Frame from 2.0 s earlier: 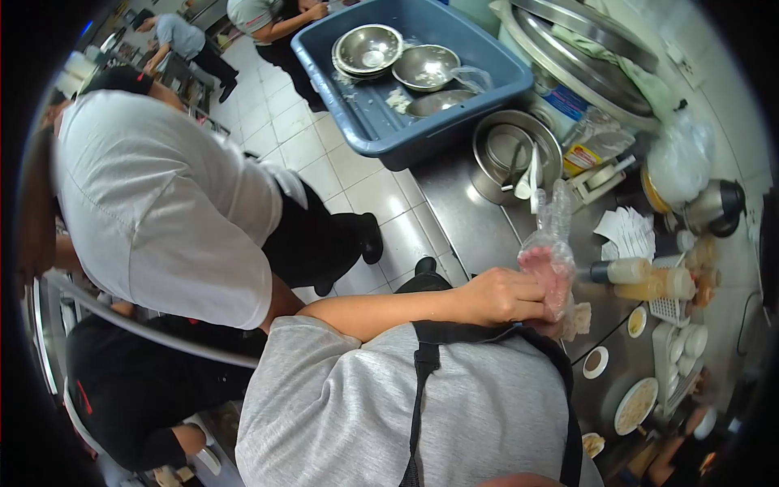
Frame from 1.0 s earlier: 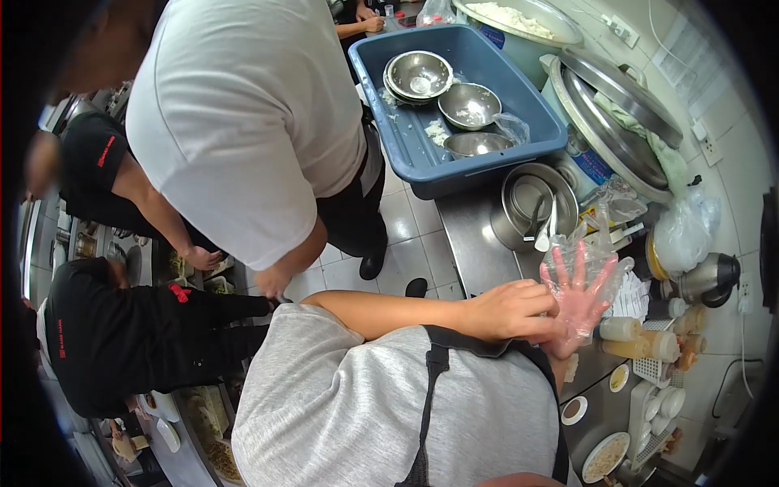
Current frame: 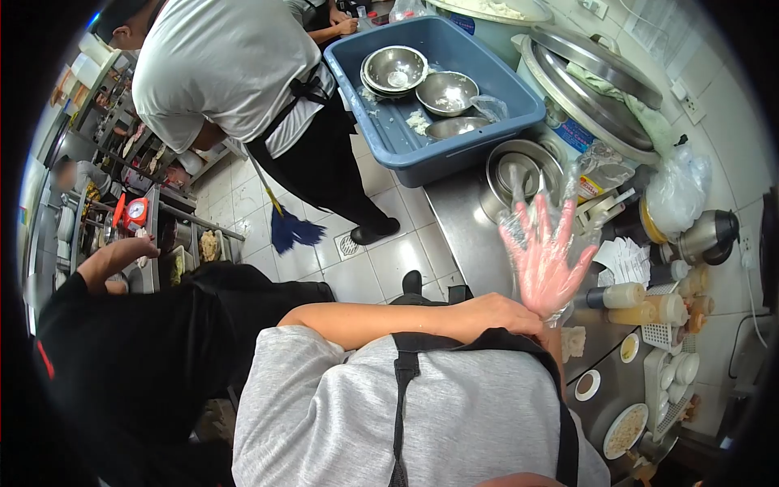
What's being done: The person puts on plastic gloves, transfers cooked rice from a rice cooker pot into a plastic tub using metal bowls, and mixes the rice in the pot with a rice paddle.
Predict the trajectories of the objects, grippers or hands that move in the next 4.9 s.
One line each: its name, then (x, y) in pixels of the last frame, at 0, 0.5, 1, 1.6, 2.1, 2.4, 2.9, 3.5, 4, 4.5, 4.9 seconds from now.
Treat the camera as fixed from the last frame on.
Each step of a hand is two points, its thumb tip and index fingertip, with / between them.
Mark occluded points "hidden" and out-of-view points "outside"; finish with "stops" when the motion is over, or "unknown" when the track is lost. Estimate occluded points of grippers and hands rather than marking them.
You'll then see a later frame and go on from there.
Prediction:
steel mixing bowl: (447, 93) (447, 93) (447, 93) (447, 93) (447, 93) (447, 93) (447, 93) (451, 96) (458, 40) (509, 1) outside
steel mixing bowl: (458, 128) (458, 128) (436, 120) (368, 39) (403, 75) (394, 91) (440, 158) (451, 153) stops
stack of steel bowls: (394, 72) (394, 72) (394, 72) (394, 72) (394, 72) (382, 85) (431, 156) (446, 158) stops
left hand: (524, 349)/(544, 342) (462, 290)/(484, 289) (332, 194)/(347, 186) (317, 133)/(327, 122) (318, 65)/(322, 56) (282, 26)/(285, 19) (279, 27)/(283, 21) (260, 32)/(264, 29) (298, 24)/(302, 21) outside outside
right hand: (604, 249)/(567, 199) (468, 116)/(485, 79) (434, 130)/(447, 125) (370, 50)/(382, 35) (401, 64)/(414, 55) (406, 80)/(415, 72) (461, 134)/(465, 136) (482, 96)/(481, 88) (503, 39)/(496, 33) (535, 10)/(552, 5) (495, 8)/outside

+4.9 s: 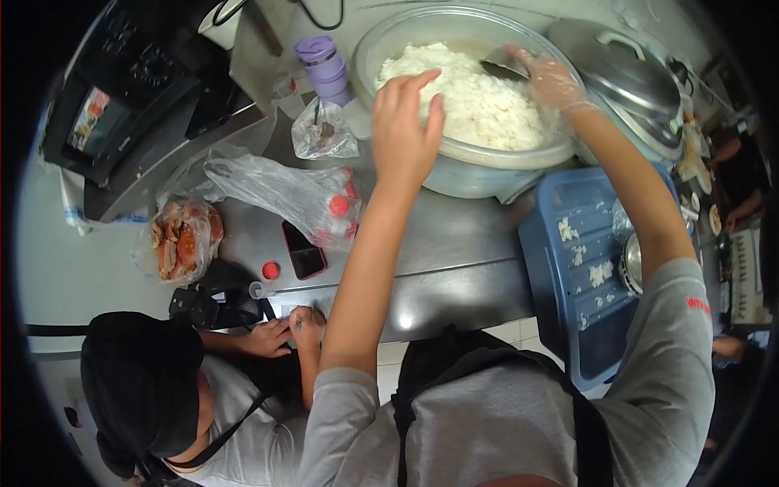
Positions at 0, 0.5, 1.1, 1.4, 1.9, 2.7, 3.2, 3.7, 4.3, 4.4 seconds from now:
steel mixing bowl: (509, 68) (521, 73) (507, 89) (490, 91) (481, 87) (530, 62) (658, 219) (633, 236) (670, 230) (679, 211)
left hand: (439, 103)/(438, 81) (434, 81)/(412, 53) (432, 83)/(406, 57) (434, 85)/(402, 58) (439, 86)/(404, 56) (427, 77)/(420, 55) (475, 87)/(475, 69) (509, 239)/(512, 227) (577, 212)/(598, 211) (596, 218)/(615, 216)
right hand: (537, 76)/(511, 44) (560, 93)/(540, 52) (550, 107)/(552, 78) (528, 107)/(530, 95) (507, 102)/(505, 104) (546, 89)/(543, 88) (673, 252)/(682, 226) (642, 280)/(653, 240) (661, 261)/(655, 259) (670, 248)/(664, 246)

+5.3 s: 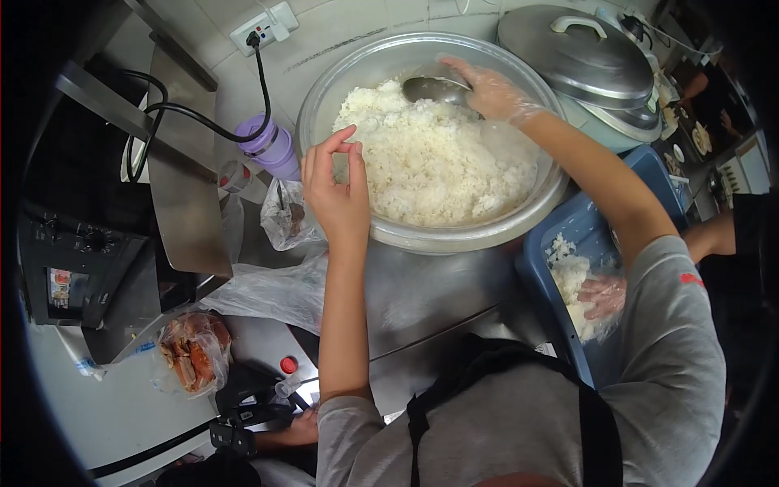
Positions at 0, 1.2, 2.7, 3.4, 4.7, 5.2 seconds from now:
steel mixing bowl: (438, 93) (454, 155) (652, 224) (386, 82) (434, 136) (468, 95)
left hand: (353, 149)/(347, 129) (346, 152)/(325, 129) (330, 155)/(318, 137) (311, 153)/(295, 136) (432, 110)/(376, 64) (379, 99)/(357, 134)
right hand: (473, 91)/(445, 59) (488, 150)/(487, 151) (664, 254)/(658, 253) (414, 71)/(385, 47) (465, 143)/(468, 149) (499, 122)/(491, 123)

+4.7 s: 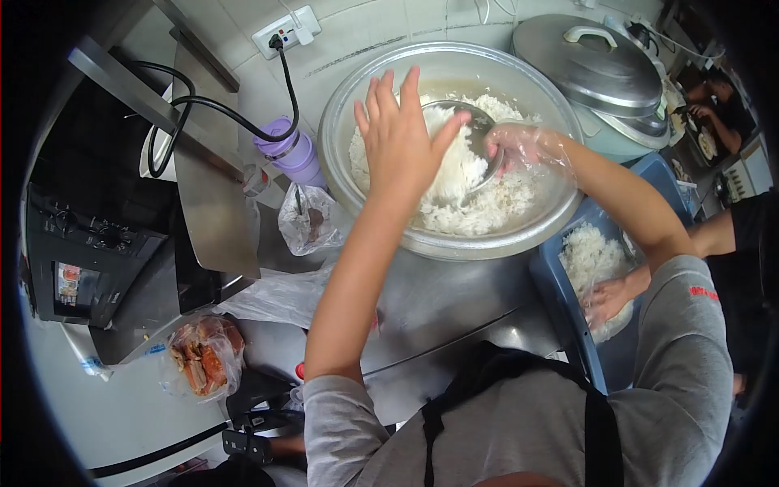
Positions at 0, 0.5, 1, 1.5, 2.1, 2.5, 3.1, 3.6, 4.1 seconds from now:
steel mixing bowl: (458, 144) (490, 104) (670, 179) (648, 247) (662, 193) (489, 76) (491, 126) (466, 189) (430, 147)
left hand: (463, 118)/(409, 71) (412, 105)/(389, 139) (395, 153)/(408, 147) (403, 153)/(401, 164) (384, 164)/(391, 171) (373, 163)/(395, 167) (375, 161)/(393, 172) (381, 164)/(370, 146) (377, 168)/(339, 141)
right hand: (488, 151)/(491, 157) (520, 130)/(512, 132) (683, 208)/(676, 204) (665, 274)/(670, 242) (664, 233)/(656, 237) (534, 83)/(502, 43) (535, 132)/(492, 102) (515, 192)/(475, 143) (464, 176)/(452, 169)

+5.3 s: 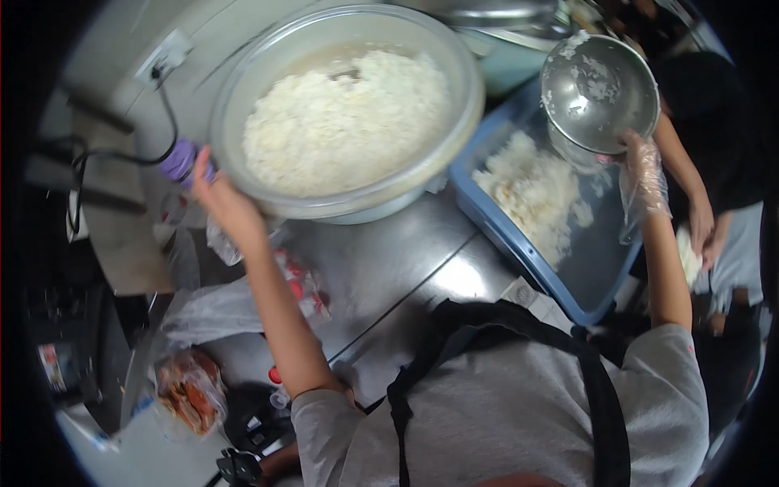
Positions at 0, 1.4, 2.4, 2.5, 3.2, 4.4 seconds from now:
steel mixing bowl: (600, 93) (315, 64) (353, 127) (360, 120) (593, 66) (532, 168)
left hand: (222, 169)/(214, 150) (226, 169)/(208, 157) (219, 177)/(202, 167) (218, 178)/(202, 168) (217, 177)/(209, 164) (341, 126)/(348, 136)
right hand: (622, 124)/(622, 107) (306, 47)/(269, 53) (362, 111)/(312, 102) (377, 110)/(340, 103) (634, 97)/(627, 89) (637, 87)/(636, 90)

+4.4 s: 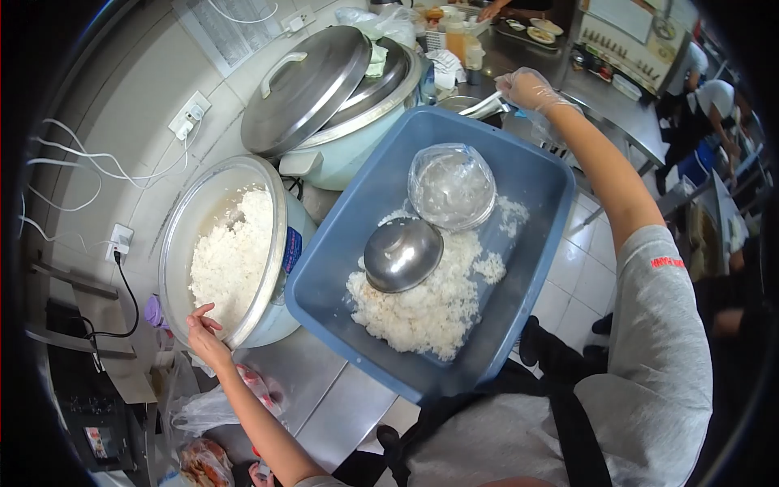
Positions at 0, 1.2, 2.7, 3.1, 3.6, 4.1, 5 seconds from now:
white plastic rice paddle: (484, 105) (334, 95) (222, 263) (232, 307) (227, 266) (194, 296) (193, 254)
left hand: (188, 315)/(210, 306) (204, 312)/(208, 301) (165, 317)/(160, 308) (163, 319)/(160, 310) (155, 332)/(155, 319) (156, 331)/(156, 319) (171, 319)/(156, 311)
right hand: (501, 87)/(506, 90) (369, 68)/(360, 60) (215, 266)/(234, 255) (217, 312)/(240, 293) (226, 259)/(230, 247) (170, 284)/(179, 279) (180, 253)/(190, 261)

